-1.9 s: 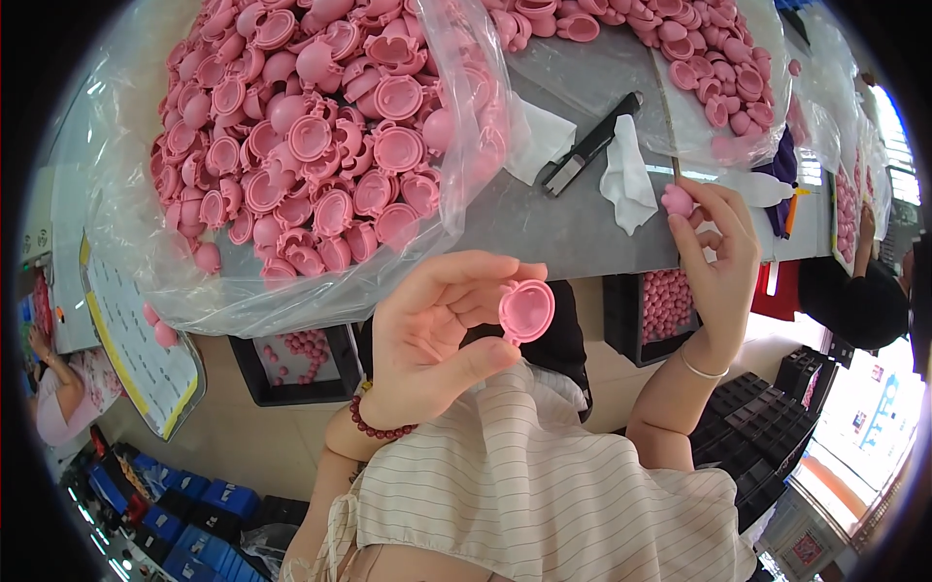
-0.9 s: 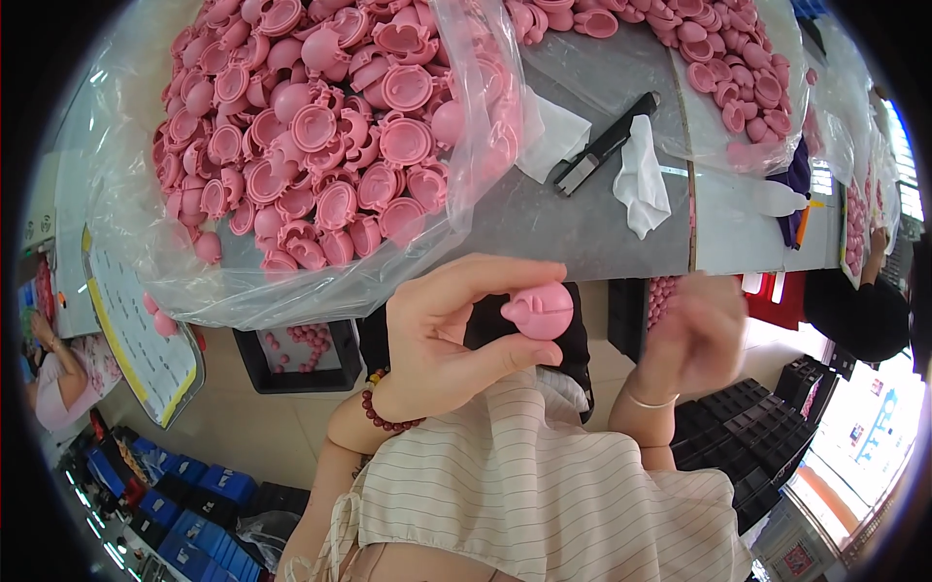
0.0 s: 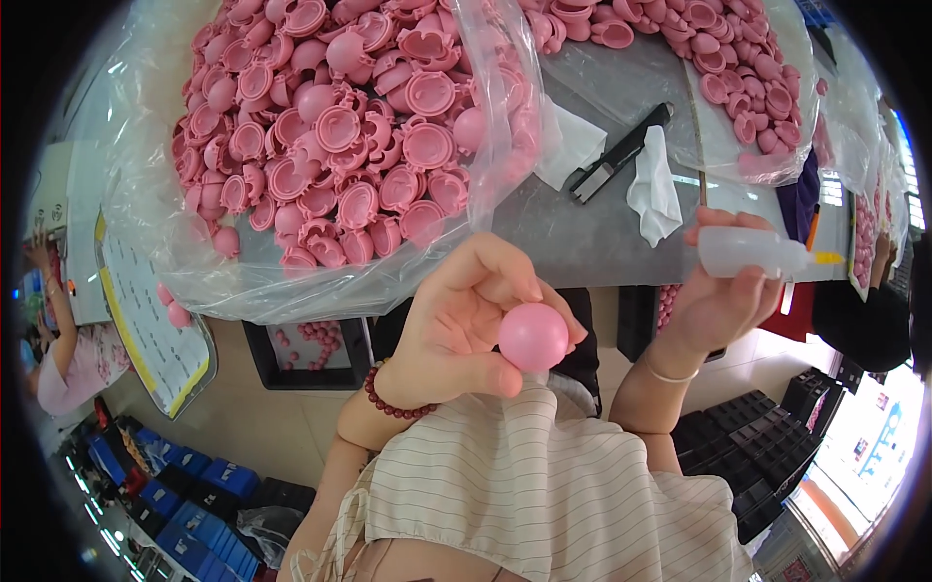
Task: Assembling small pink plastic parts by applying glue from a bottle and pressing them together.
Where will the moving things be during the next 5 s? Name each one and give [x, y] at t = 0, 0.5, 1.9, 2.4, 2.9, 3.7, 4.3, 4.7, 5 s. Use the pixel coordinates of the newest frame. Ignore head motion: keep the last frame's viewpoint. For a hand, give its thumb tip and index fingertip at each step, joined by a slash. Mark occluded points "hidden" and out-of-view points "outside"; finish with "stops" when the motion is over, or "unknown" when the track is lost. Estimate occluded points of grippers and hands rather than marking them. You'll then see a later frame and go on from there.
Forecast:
pink round plastic shell: [533, 338] [356, 418] [140, 273] stops
pink round plastic shell: hidden hidden [548, 311] [544, 319] [548, 319] [551, 327] [537, 317] [532, 313] [529, 318]
glue bottle with yellow nozzle: [750, 253] [736, 237] [636, 377] [720, 324] [657, 418] [676, 398] [671, 414] [763, 326] [785, 221]
left hand: [511, 392]/[545, 298] [377, 432]/[342, 363] [535, 352]/[540, 313] [535, 362]/[539, 277] [529, 358]/[539, 279] [530, 365]/[542, 287] [532, 365]/[514, 282] [519, 358]/[519, 264] [501, 357]/[520, 263]
right hand: [768, 268]/[746, 211] [756, 250]/[728, 205] [646, 416]/[623, 333] [729, 363]/[744, 263] [657, 507]/[640, 363] [652, 482]/[671, 351] [671, 484]/[660, 363] [777, 342]/[787, 283] [787, 221]/[808, 221]

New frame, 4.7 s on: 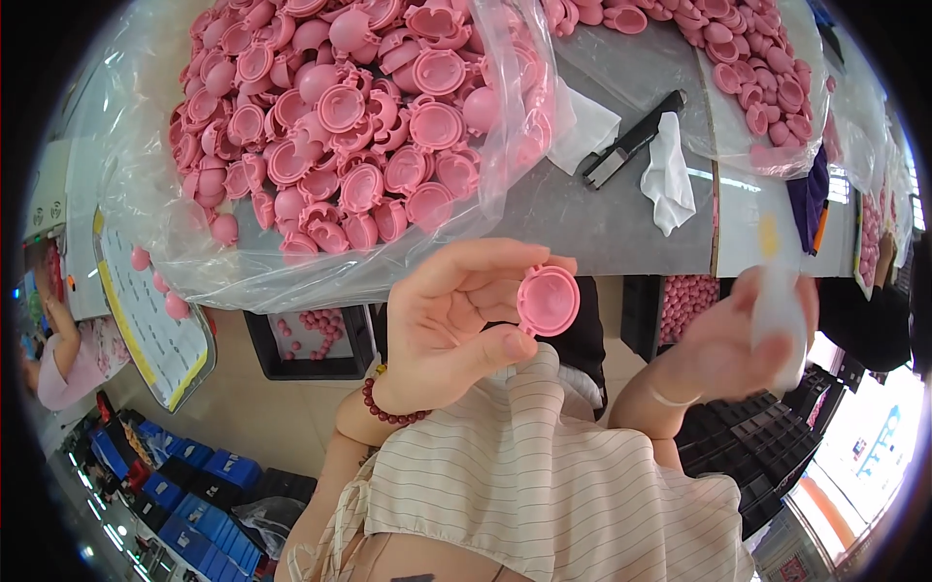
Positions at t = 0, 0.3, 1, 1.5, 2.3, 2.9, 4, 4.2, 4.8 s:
pink round plastic shell: [548, 300] [544, 305] [516, 310] [550, 313] [573, 310] [548, 317] [531, 336] [379, 374] [149, 298]
small pink plastic cap: hidden hidden [726, 113] [733, 206] [589, 305] [549, 304] hidden hidden hidden
glue bottle with yellow nozzle: [779, 320] [798, 216] [808, 212] [808, 212] [808, 212] [808, 212] [736, 215] [744, 226] [742, 228]
left hand: [534, 347]/[534, 249] [515, 345]/[535, 247] [517, 360]/[492, 274] [542, 359]/[538, 274] [565, 337]/[569, 273] [560, 358]/[559, 271] [515, 376]/[542, 289] [382, 410]/[369, 310] [161, 262]/[142, 250]
right hand: [791, 337]/[801, 278] [799, 216]/[819, 218] [726, 124]/[726, 95] [738, 226]/[747, 196] [577, 334]/[601, 280] [799, 278]/[814, 269] [756, 226]/[726, 178] [763, 235]/[738, 190] [754, 229]/[723, 185]

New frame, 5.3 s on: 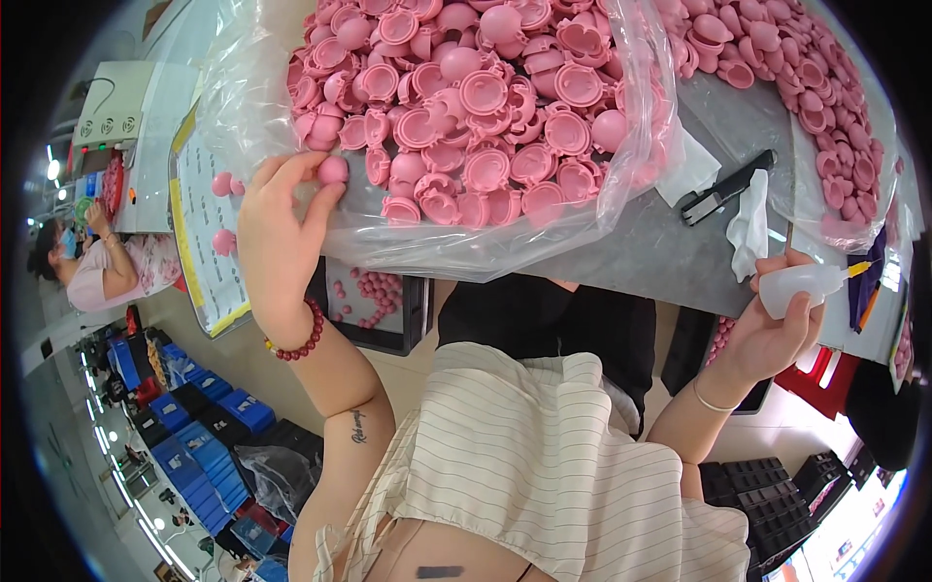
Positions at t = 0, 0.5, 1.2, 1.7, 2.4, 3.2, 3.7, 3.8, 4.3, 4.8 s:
pink round plastic shell: [332, 172] [647, 357] [647, 319] [650, 333] [648, 337] [646, 342] [644, 334] [646, 335] [645, 344] [639, 338]
glue bottle with yellow nozzle: [799, 287] [727, 407] [803, 362] [731, 439] [740, 428] [759, 426] [740, 441] [739, 443] [759, 421] [854, 294]
left hand: [329, 188]/[322, 159] [621, 368]/[651, 328] [635, 354]/[637, 272] [632, 377]/[643, 290] unknown
right hand: [806, 296]/[791, 250] [723, 464]/[705, 367] [811, 388]/[817, 311] [677, 506]/[729, 387] [726, 512]/[747, 363] [733, 489]/[747, 381] [729, 514]/[744, 384] [734, 518]/[748, 388] [759, 478]/[735, 379] [854, 299]/[870, 300]

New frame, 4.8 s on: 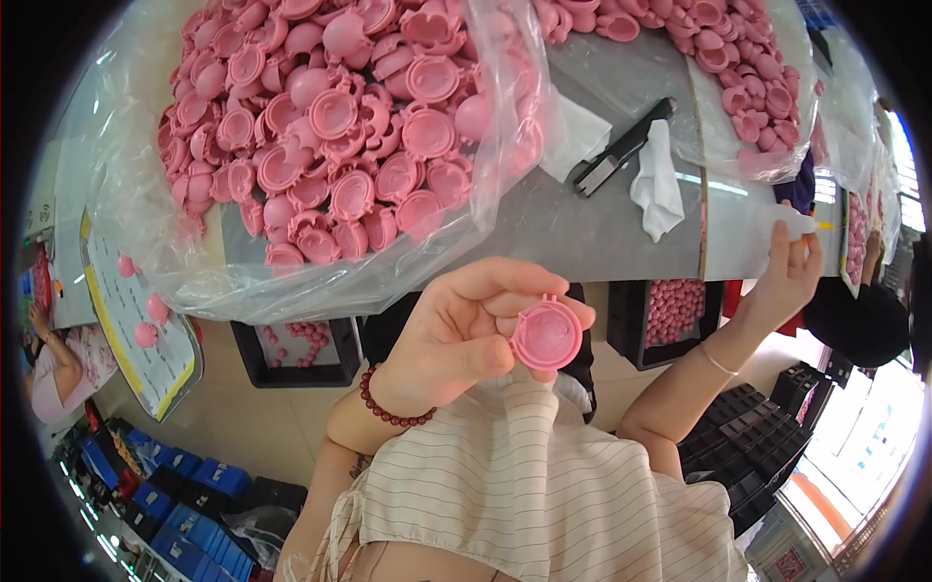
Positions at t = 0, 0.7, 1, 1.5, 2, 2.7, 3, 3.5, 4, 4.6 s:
pink round plastic shell: [546, 335] [535, 332] [544, 328] [566, 335] [577, 329] [558, 333] [529, 334] [527, 341] [143, 301] [125, 291]
small pink plastic cap: hidden [738, 119] [717, 225] [583, 330] [587, 323] [558, 320] hidden hidden hidden hidden
glue bottle with yellow nozzle: [788, 223] [780, 215] [775, 211] [775, 211] [775, 211] [775, 211] [785, 214] [744, 208] [753, 211] [751, 217]
left hand: [512, 354]/[546, 279] [525, 375]/[524, 294] [539, 378]/[524, 277] [560, 362]/[566, 297] [574, 364]/[588, 298] [568, 388]/[565, 299] [498, 395]/[544, 285] [516, 390]/[542, 307] [161, 314]/[137, 294] [266, 232]/[250, 218]
right hand: [789, 228]/[807, 224] [733, 149]/[737, 138] [713, 240]/[727, 216] [577, 368]/[604, 304] [575, 352]/[599, 318] [800, 265]/[815, 266] [778, 210]/[780, 208] [747, 205]/[738, 174] [760, 210]/[742, 181] [764, 214]/[748, 179]

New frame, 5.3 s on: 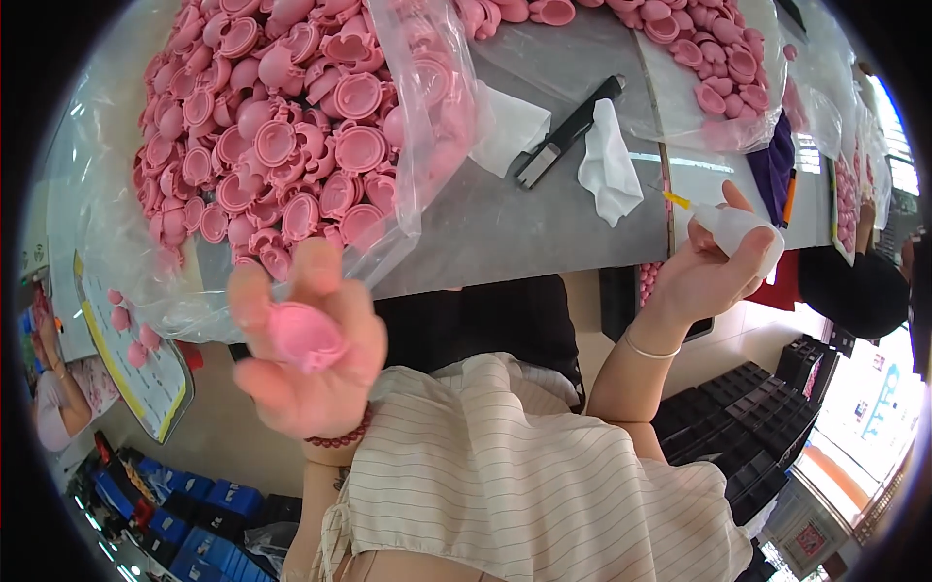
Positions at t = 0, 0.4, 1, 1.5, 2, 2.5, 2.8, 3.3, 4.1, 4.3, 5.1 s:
pink round plastic shell: [306, 336] [465, 330] [473, 322] [518, 324] [520, 317] [519, 318] [476, 311] [479, 292] [474, 284] [478, 284] hidden
glue bottle with yellow nozzle: [738, 236] [745, 252] [734, 256] [716, 299] [650, 330] [667, 333] [759, 210] [745, 192] stops
orange lighter: [789, 199] [789, 199] [789, 199] [789, 199] [789, 199] [789, 199] [789, 194] [788, 189] [799, 224] stops
left hand: [250, 364]/[239, 299] [448, 365]/[462, 292] [441, 336]/[498, 282] [494, 376]/[521, 276] [503, 355]/[512, 262] [492, 357]/[517, 271] [456, 350]/[466, 262] [459, 326]/[462, 242] [451, 320]/[459, 235] [453, 321]/[461, 235] unknown
right hand: [774, 236]/[740, 194] [794, 271]/[735, 204] [787, 277]/[726, 213] [778, 324]/[717, 250] [724, 379]/[639, 296] [737, 382]/[661, 290] [753, 222]/[777, 201] [795, 195]/[804, 189] [821, 212]/[792, 216] [820, 210]/[794, 226] [827, 212]/[797, 224]

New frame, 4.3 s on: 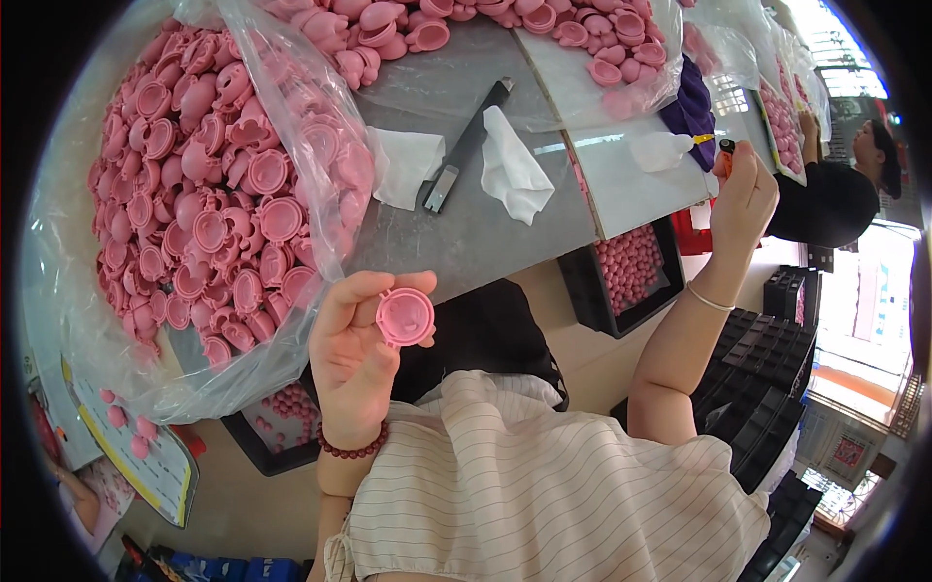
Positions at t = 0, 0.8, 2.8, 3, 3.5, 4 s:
orange lighter: [724, 160] [724, 156] [706, 219] [705, 217] [759, 155] [713, 132]
right hand: [744, 142]/[724, 166] [751, 141]/[725, 163] [736, 207]/[698, 208] [735, 203]/[699, 208] [759, 156]/[745, 153] [650, 153]/[651, 133]

